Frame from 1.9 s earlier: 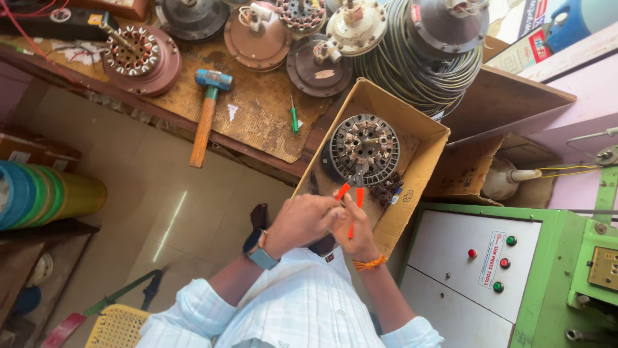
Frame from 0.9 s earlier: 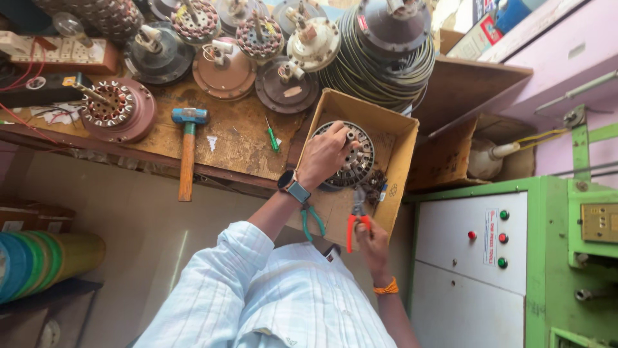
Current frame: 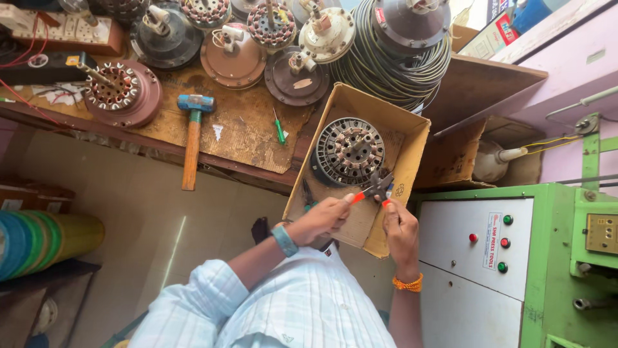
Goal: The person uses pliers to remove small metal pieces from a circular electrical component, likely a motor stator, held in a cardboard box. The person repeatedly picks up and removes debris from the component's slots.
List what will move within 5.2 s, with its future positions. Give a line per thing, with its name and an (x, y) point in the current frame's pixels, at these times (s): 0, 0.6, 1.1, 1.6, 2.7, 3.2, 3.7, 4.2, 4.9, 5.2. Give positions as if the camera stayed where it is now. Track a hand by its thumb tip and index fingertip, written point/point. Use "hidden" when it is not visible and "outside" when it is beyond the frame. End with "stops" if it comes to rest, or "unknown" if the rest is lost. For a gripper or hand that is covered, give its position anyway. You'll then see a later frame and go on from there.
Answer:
red-handled cutting pliers: (373, 195) (356, 191) (354, 186) (350, 184) (347, 190) (350, 189) (383, 213) (370, 192) (341, 194) (343, 189)
left hand: (350, 195)/(338, 217) (335, 133)/(330, 122) (352, 121)/(359, 120) (332, 118)/(329, 111) (317, 201)/(318, 197) (358, 144)/(350, 121) (363, 146)/(361, 133) (355, 197)/(362, 218) (319, 142)/(314, 143) (346, 132)/(344, 116)
right hand: (387, 204)/(375, 198) (372, 197)/(364, 193) (366, 195)/(370, 189) (364, 192)/(361, 181) (339, 196)/(335, 206) (342, 199)/(335, 199) (375, 223)/(372, 218) (374, 195)/(377, 181) (350, 206)/(352, 192) (354, 203)/(357, 189)

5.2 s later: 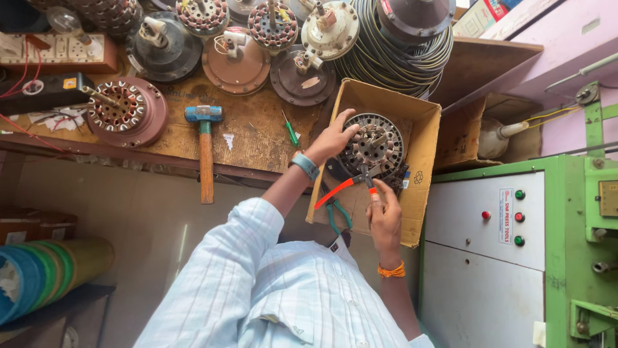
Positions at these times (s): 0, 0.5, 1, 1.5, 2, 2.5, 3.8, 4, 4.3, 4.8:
teal-handled nose pliers: (333, 207) (333, 207) (333, 207) (333, 207) (333, 207) (333, 207) (328, 204) (329, 206) (326, 224) (255, 133)
left hand: (359, 127)/(354, 110) (348, 133)/(350, 115) (383, 108)/(388, 116) (379, 111)/(379, 120) (330, 143)/(327, 158) (345, 216)/(338, 224) (345, 224)/(340, 206) (344, 226)/(338, 205) (329, 236)/(322, 207) (265, 143)/(252, 107)
right hand: (374, 197)/(375, 183) (381, 192)/(382, 181) (391, 191)/(396, 178) (386, 189)/(388, 179) (389, 196)/(386, 176) (369, 187)/(342, 196) (365, 199)/(351, 183) (364, 199)/(351, 185) (366, 197)/(353, 183) (357, 206)/(345, 201)

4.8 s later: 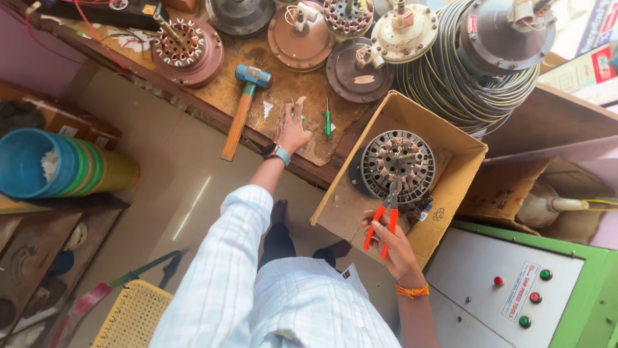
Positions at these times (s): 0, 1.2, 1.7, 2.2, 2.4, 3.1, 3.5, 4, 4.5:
red-handled cutting pliers: (387, 211) (434, 239) (440, 226) (394, 221) (383, 217) (384, 208) (384, 204) (389, 201) (382, 206)
round slotted motor stator in dark housing: (398, 166) (413, 172) (405, 167) (405, 167) (405, 171) (401, 171) (399, 167) stops
left hand: (306, 132)/(306, 94) (421, 167)/(426, 156) (414, 224)/(422, 243) (379, 206)/(366, 207) (385, 138)/(378, 138) (411, 134)/(420, 119) (410, 131)/(409, 102) (364, 178)/(350, 180) (352, 239)/(348, 236)
right hand: (374, 223)/(364, 214) (439, 256)/(442, 240) (445, 239)/(448, 228) (409, 244)/(411, 227) (396, 236)/(396, 222) (397, 223)/(406, 215) (396, 221)/(397, 206) (405, 226)/(400, 206) (388, 216)/(364, 209)

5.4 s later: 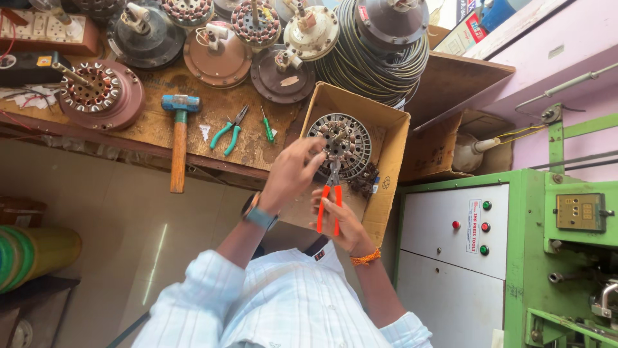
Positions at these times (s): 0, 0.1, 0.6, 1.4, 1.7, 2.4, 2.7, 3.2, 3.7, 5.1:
red-handled cutting pliers: (332, 189) (332, 193) (352, 212) (351, 189) (338, 189) (339, 183) (340, 182) (341, 182) (340, 183) (358, 189)
left hand: (324, 156)/(323, 142) (341, 148)/(336, 127) (356, 139)/(355, 129) (338, 187)/(330, 206) (321, 156)/(318, 150) (343, 121)/(350, 119) (348, 117)/(354, 116) (325, 104)/(326, 106) (316, 228)/(315, 232) (329, 197)/(340, 203)
right hand: (328, 204)/(320, 201) (328, 196)/(324, 193) (353, 215)/(342, 210) (364, 195)/(363, 187) (351, 195)/(345, 189) (351, 191)/(361, 183) (349, 187)/(357, 186) (355, 186)/(351, 182) (347, 192)/(326, 190) (356, 194)/(353, 194)

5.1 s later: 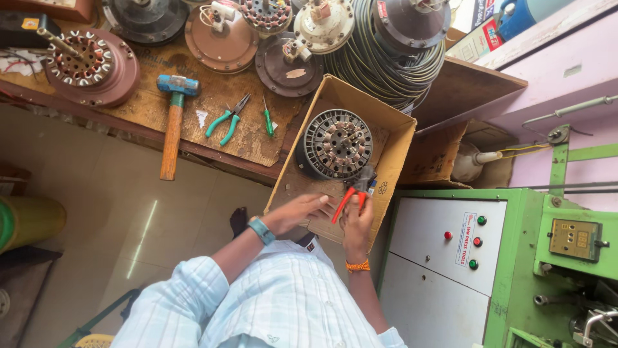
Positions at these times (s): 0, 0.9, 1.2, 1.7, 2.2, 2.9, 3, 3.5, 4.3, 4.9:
red-handled cutting pliers: (357, 192) (349, 192) (345, 187) (340, 183) (337, 183) (339, 185) (340, 180) (335, 183) (331, 190) (353, 194)
left hand: (327, 198)/(338, 205) (340, 193)/(329, 205) (343, 155)/(339, 124) (355, 134)/(357, 126) (355, 142)/(357, 127) (345, 149)/(338, 128) (314, 162)/(307, 159) (330, 231)/(320, 239) (313, 194)/(313, 191) (341, 190)/(336, 212)
right hand: (355, 197)/(352, 196) (362, 202)/(363, 192) (360, 197)/(359, 189) (359, 196)/(354, 181) (349, 190)/(356, 185) (362, 192)/(349, 180) (359, 204)/(358, 175) (341, 188)/(316, 202) (327, 197)/(321, 196) (359, 199)/(358, 192)

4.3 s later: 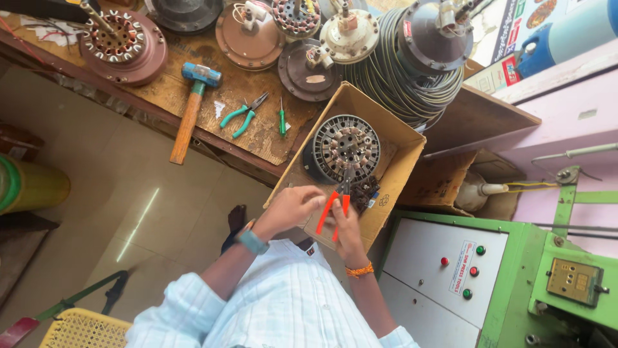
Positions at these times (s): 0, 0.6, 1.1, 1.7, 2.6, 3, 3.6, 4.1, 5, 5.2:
red-handled cutting pliers: (341, 196) (363, 204) (354, 197) (343, 190) (341, 186) (338, 190) (333, 193) (339, 195) (361, 194) (354, 192)
left hand: (325, 198)/(324, 194) (351, 198)/(343, 219) (343, 170)/(341, 148) (367, 148)/(369, 135) (324, 154)/(313, 155) (316, 235)/(312, 239) (306, 186)/(304, 184) (346, 159)/(343, 140) (359, 197)/(359, 213) (345, 190)/(335, 211)
right hand: (337, 203)/(330, 201) (368, 209)/(367, 202) (368, 210)/(362, 197) (357, 198)/(365, 187) (360, 196)/(351, 181) (343, 198)/(318, 202) (325, 200)/(315, 206) (334, 198)/(323, 201) (369, 199)/(366, 190) (366, 201)/(365, 193)

